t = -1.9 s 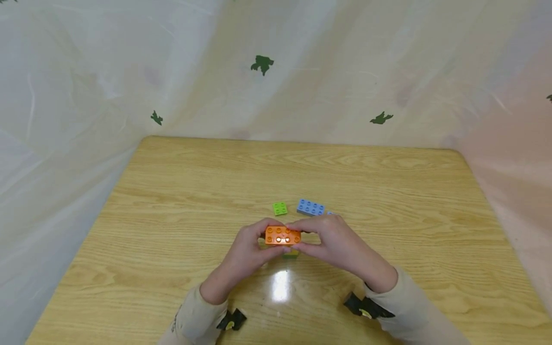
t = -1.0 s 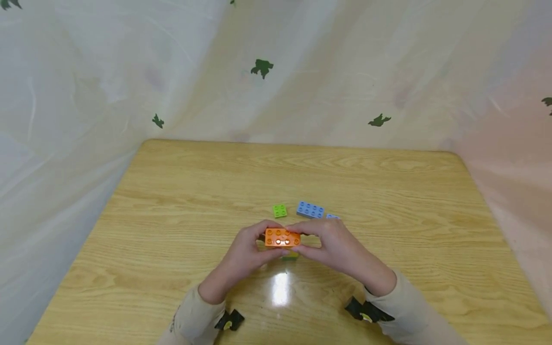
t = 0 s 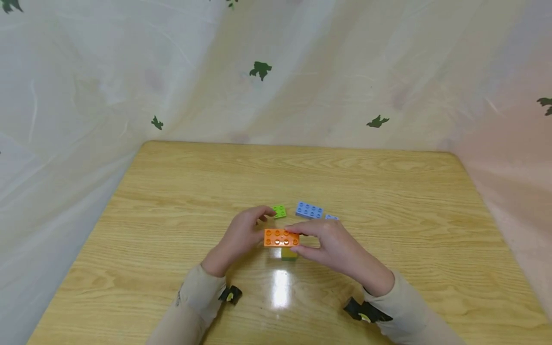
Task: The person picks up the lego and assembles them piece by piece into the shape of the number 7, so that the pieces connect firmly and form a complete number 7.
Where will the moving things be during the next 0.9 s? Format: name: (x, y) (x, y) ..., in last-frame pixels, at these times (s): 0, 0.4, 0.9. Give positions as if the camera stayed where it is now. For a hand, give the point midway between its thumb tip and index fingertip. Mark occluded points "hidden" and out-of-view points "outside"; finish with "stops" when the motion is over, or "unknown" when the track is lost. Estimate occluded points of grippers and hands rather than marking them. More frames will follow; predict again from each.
left hand: (275, 223) (279, 214) (280, 213)

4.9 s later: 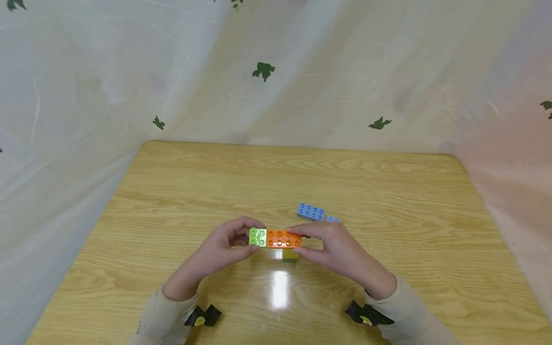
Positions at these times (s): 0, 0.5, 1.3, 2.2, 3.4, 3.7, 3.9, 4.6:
right hand: (291, 241) (290, 240) (290, 240) (305, 233) (321, 212) stops

